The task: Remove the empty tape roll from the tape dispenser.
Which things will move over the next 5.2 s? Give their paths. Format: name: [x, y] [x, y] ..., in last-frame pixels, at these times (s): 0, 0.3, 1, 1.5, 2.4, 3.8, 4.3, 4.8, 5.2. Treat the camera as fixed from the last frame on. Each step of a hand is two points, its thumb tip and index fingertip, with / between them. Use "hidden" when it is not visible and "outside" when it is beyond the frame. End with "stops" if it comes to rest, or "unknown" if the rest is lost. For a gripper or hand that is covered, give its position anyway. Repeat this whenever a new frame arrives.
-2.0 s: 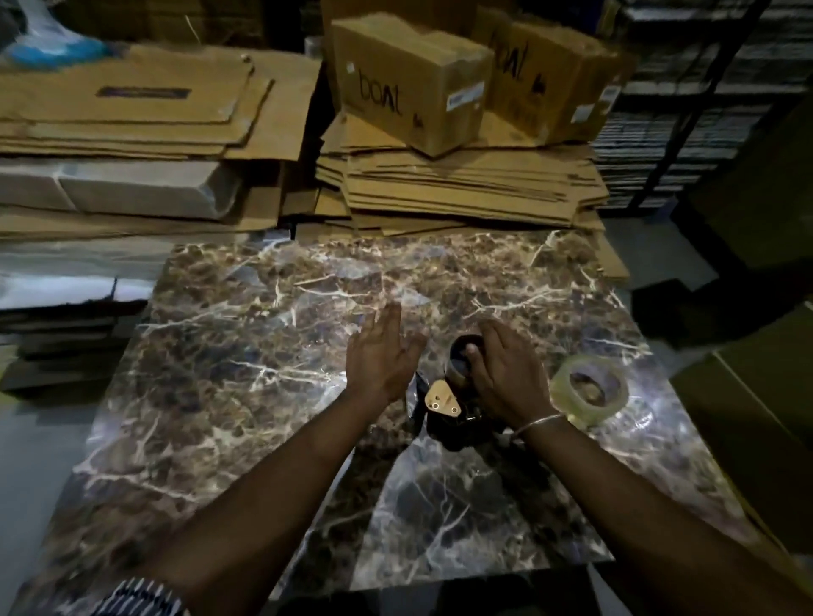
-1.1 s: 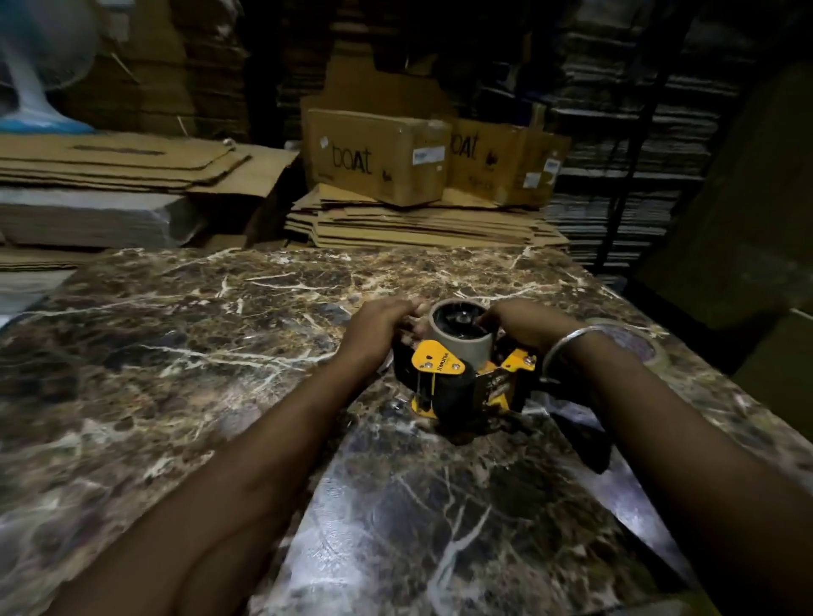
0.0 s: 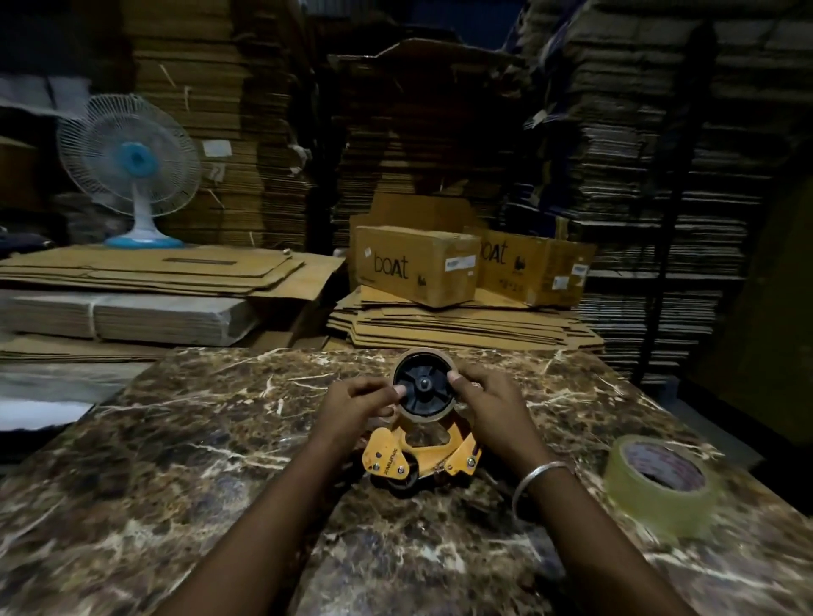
yellow and black tape dispenser: [429, 451] [429, 461] [431, 468] [434, 483] [429, 473] [432, 470] [432, 468] [442, 468] [473, 471]
empty cardboard tape roll: [424, 385] [423, 390] [427, 395] [427, 410] [420, 418] [420, 412] [419, 409] [452, 389] [508, 406]
left hand: [406, 389]/[400, 389] [399, 380]/[398, 385] [415, 391]/[393, 397] [419, 403]/[390, 413] [410, 417]/[396, 419] [409, 411]/[394, 410] [420, 407]/[395, 407] [402, 389]/[405, 405] [458, 453]/[448, 406]
right hand: [446, 372]/[434, 373] [440, 387]/[446, 372] [432, 393]/[440, 400] [428, 407]/[451, 430] [422, 411]/[444, 424] [423, 404]/[451, 414] [424, 399]/[445, 406] [470, 376]/[470, 364] [525, 394]/[511, 383]

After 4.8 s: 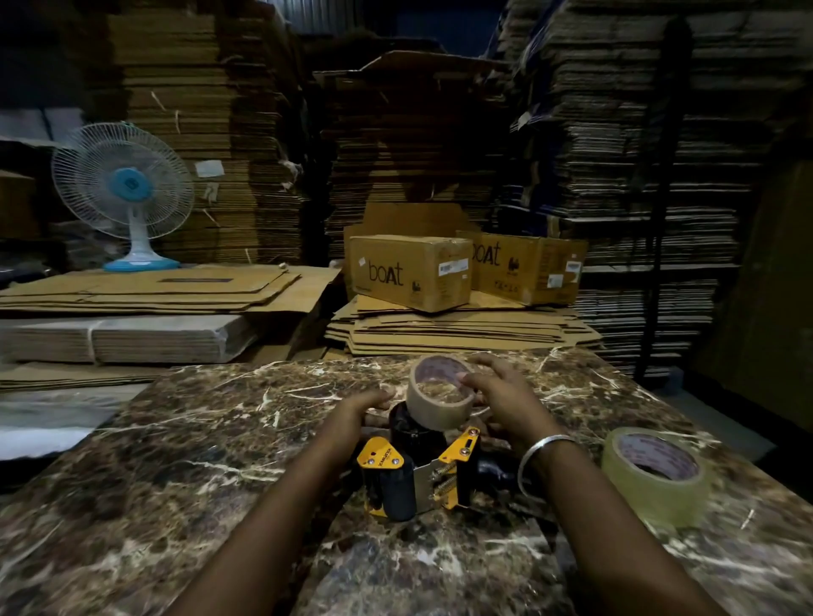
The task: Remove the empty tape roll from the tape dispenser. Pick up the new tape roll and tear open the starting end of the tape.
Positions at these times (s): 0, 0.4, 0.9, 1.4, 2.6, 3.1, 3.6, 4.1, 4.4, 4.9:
yellow and black tape dispenser: [432, 470] [455, 470] [458, 472] [443, 476] [417, 493] [421, 504] [424, 506] [422, 499] [419, 494] [415, 485]
empty cardboard tape roll: [441, 391] [504, 405] [504, 411] [501, 410] [495, 414] stops
full clear yellowish tape roll: [656, 475] [656, 475] [656, 475] [656, 475] [656, 475] [656, 475] [641, 462] [609, 406] [529, 378] [446, 377]
left hand: [393, 394]/[397, 410] [449, 454]/[439, 408] [451, 473]/[455, 457] [409, 471]/[427, 463] [417, 399]/[437, 392] [461, 435]/[461, 414] [463, 424]/[463, 404] [443, 417]/[452, 395] [442, 407]/[443, 375] [403, 365]/[414, 374]
right hand: [461, 378]/[461, 366] [517, 392]/[504, 383] [517, 438]/[507, 407] [502, 426]/[505, 400] [515, 415]/[534, 377] [571, 431]/[585, 429] [625, 474]/[628, 465] [600, 447]/[603, 423] [529, 410]/[529, 386] [470, 409]/[460, 387]

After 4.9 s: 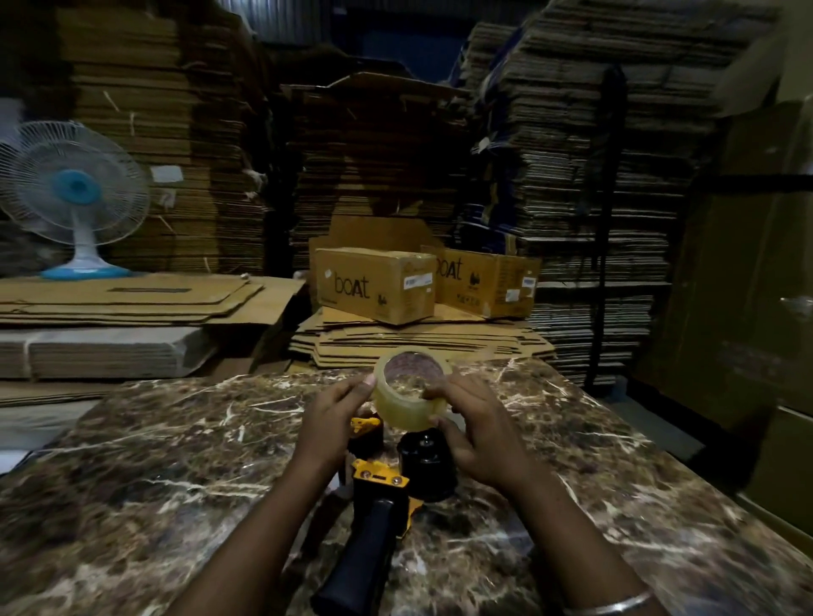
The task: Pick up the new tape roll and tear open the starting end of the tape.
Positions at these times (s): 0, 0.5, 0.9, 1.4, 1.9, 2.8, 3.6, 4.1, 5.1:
full clear yellowish tape roll: [412, 387] [400, 400] [416, 389] [449, 393] [479, 398] [495, 391] [473, 405] [474, 420] [484, 403]
left hand: [372, 377]/[382, 386] [371, 379]/[373, 399] [392, 387]/[396, 402] [393, 382]/[405, 413] [401, 363]/[431, 366] [411, 390]/[407, 385] [372, 374]/[390, 381] [427, 392]/[442, 391] [443, 405]/[439, 413]
right hand: [434, 417]/[424, 397] [428, 427]/[420, 403] [404, 425]/[443, 361] [441, 426]/[482, 351] [511, 396]/[480, 344] [527, 381]/[490, 347] [505, 398]/[487, 384] [494, 409]/[480, 383] [486, 399]/[498, 381]

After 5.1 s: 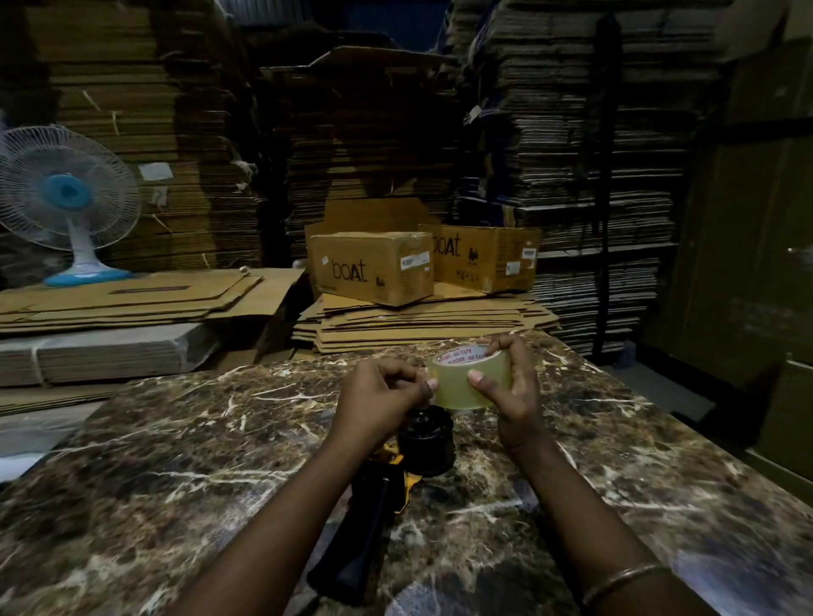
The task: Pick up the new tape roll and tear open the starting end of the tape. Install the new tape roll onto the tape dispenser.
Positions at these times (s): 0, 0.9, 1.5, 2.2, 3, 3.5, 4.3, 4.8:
full clear yellowish tape roll: [467, 376] [450, 387] [424, 402] [417, 410] [415, 410] [413, 414] stops
left hand: [434, 382]/[429, 390] [409, 386]/[406, 389] [364, 395]/[369, 394] [356, 402]/[361, 402] stops
right hand: [475, 372]/[489, 354] [454, 387]/[473, 373] [420, 409]/[450, 396] [392, 427]/[432, 405] [388, 432]/[437, 368] [387, 434]/[422, 392] [387, 442]/[415, 379] [385, 440]/[418, 395]

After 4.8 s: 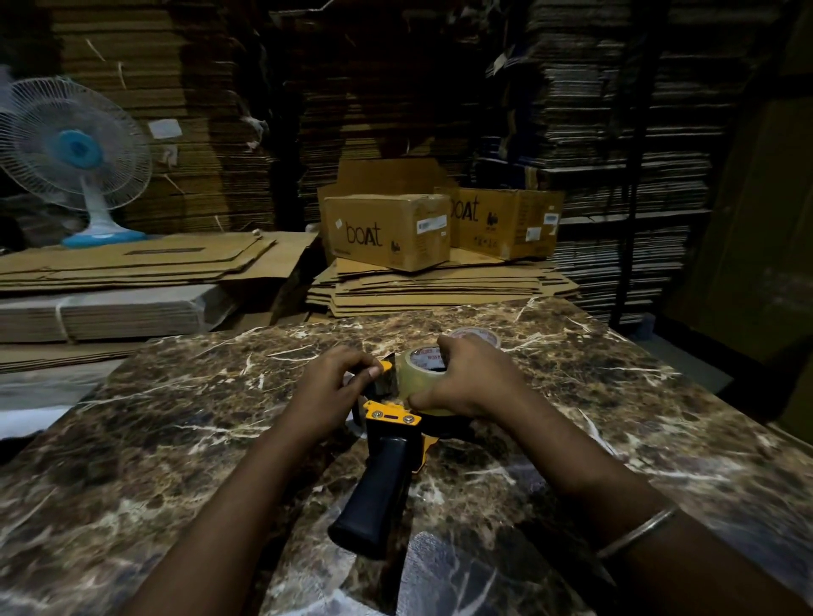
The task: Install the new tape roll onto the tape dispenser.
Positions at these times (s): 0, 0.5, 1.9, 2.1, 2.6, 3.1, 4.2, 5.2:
yellow and black tape dispenser: [394, 433] [394, 432] [411, 417] [412, 423] [401, 429] stops
full clear yellowish tape roll: [432, 378] [439, 376] [391, 344] [382, 351] [379, 351] [370, 358] [385, 358] [449, 384]
left hand: [375, 368]/[381, 367] [369, 376]/[378, 369] [387, 338]/[395, 322] [386, 343]/[382, 333] [383, 349]/[387, 328] [379, 345]/[377, 333] [397, 336]/[399, 336] [458, 335]/[458, 347]
right hand: [405, 400]/[437, 357] [431, 430]/[453, 340] [426, 358]/[437, 323] [416, 360]/[431, 321] [411, 365]/[424, 326] [403, 364]/[419, 325] [423, 357]/[423, 328] [477, 432]/[471, 397]

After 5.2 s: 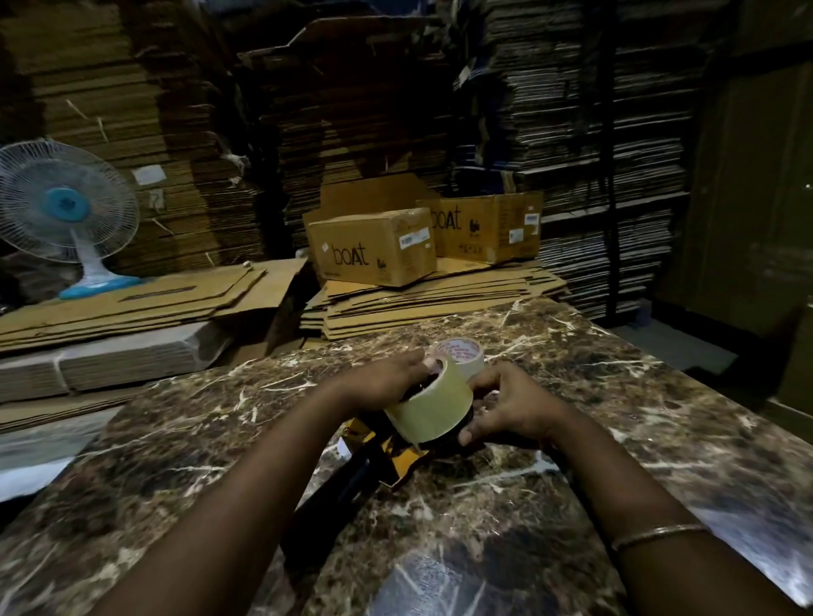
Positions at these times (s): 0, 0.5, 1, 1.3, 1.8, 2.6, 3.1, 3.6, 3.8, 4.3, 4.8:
full clear yellowish tape roll: [429, 400] [442, 412] [441, 412] [441, 413] [442, 424] [440, 427] [425, 429] [426, 423] stops
left hand: [431, 351]/[436, 362] [368, 384]/[377, 373] [369, 401]/[372, 390] [364, 403]/[371, 389] [364, 408]/[362, 382] [343, 427]/[363, 406] [361, 440]/[364, 427] [342, 409]/[351, 427] [360, 404]/[363, 399] [388, 415]/[394, 403] [383, 414]/[383, 420]
right hand: [462, 444]/[454, 409] [481, 454]/[473, 412] [455, 425]/[436, 357] [445, 430]/[426, 369] [431, 446]/[441, 392] [411, 403]/[440, 363] [380, 456]/[392, 438] [387, 412]/[394, 391] [410, 425]/[418, 361] [418, 436]/[421, 368] [391, 447]/[398, 404]

